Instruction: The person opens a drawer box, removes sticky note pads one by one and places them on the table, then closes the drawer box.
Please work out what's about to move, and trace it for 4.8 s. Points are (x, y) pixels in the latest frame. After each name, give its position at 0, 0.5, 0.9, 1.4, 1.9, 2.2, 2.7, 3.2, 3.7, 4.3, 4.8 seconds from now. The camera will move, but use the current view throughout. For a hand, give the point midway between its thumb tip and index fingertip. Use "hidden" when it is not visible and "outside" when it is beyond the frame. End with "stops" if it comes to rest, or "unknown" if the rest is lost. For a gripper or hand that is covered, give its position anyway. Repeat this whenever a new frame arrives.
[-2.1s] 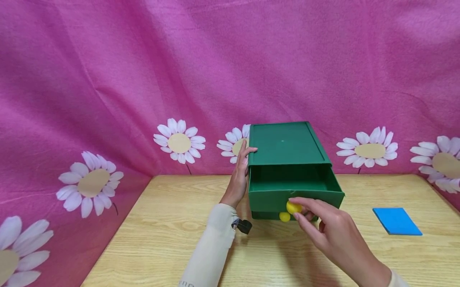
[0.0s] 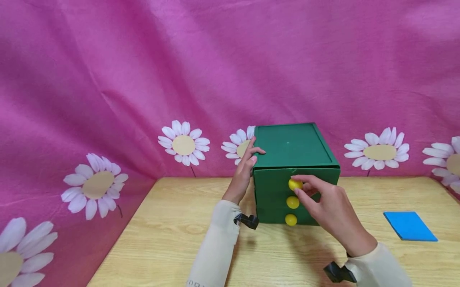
right hand: (293, 183) (293, 181) (293, 181) (295, 180) (298, 185) (298, 192) (295, 198) (292, 201) stops

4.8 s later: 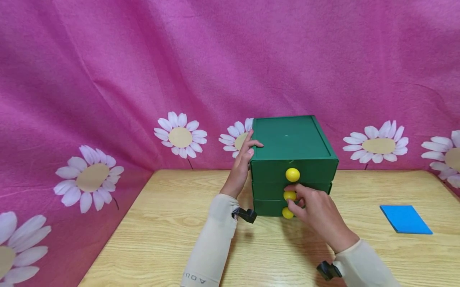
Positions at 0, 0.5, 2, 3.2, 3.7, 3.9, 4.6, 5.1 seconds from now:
green plastic drawer with yellow knob: (291, 192) (291, 193) (293, 204) (294, 210) (294, 213) (294, 214) (295, 217) (295, 219)
right hand: (287, 195) (287, 197) (289, 210) (291, 223) (291, 225) (291, 227) (292, 231) (292, 232)

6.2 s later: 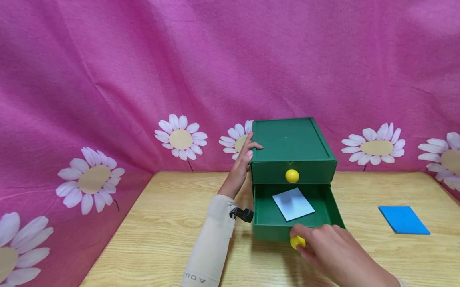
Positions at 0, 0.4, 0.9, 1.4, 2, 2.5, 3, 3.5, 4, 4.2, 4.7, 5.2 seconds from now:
green plastic drawer with yellow knob: (297, 228) (297, 231) (298, 234) (298, 237) (299, 241) (299, 243) stops
right hand: (295, 246) (295, 248) (295, 252) (295, 255) (296, 261) (297, 264) (298, 265) (295, 250) (298, 234) (300, 230) (301, 224) (294, 218)

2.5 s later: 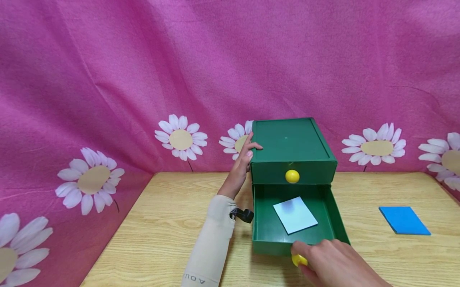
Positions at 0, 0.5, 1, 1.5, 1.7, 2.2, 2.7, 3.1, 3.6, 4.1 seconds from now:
right hand: (297, 265) (298, 266) (295, 251) (298, 235) (300, 231) (302, 225) (294, 218) (292, 216) stops

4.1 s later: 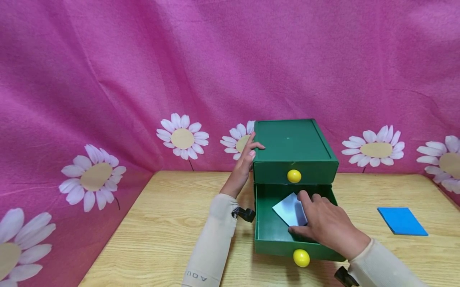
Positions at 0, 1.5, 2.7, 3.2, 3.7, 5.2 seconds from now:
pale blue sticky note pad: (294, 211) (296, 205) (324, 201) (338, 203) (346, 202) (366, 204)
right hand: (295, 212) (299, 206) (327, 207) (342, 209) (351, 212) (364, 209)

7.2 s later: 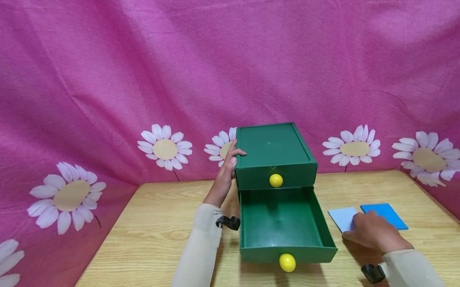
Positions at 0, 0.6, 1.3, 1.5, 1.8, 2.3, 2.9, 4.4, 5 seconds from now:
right hand: (346, 231) (347, 229) (347, 228) (347, 228) (346, 225) (341, 213) (328, 206) (305, 227) (294, 250)

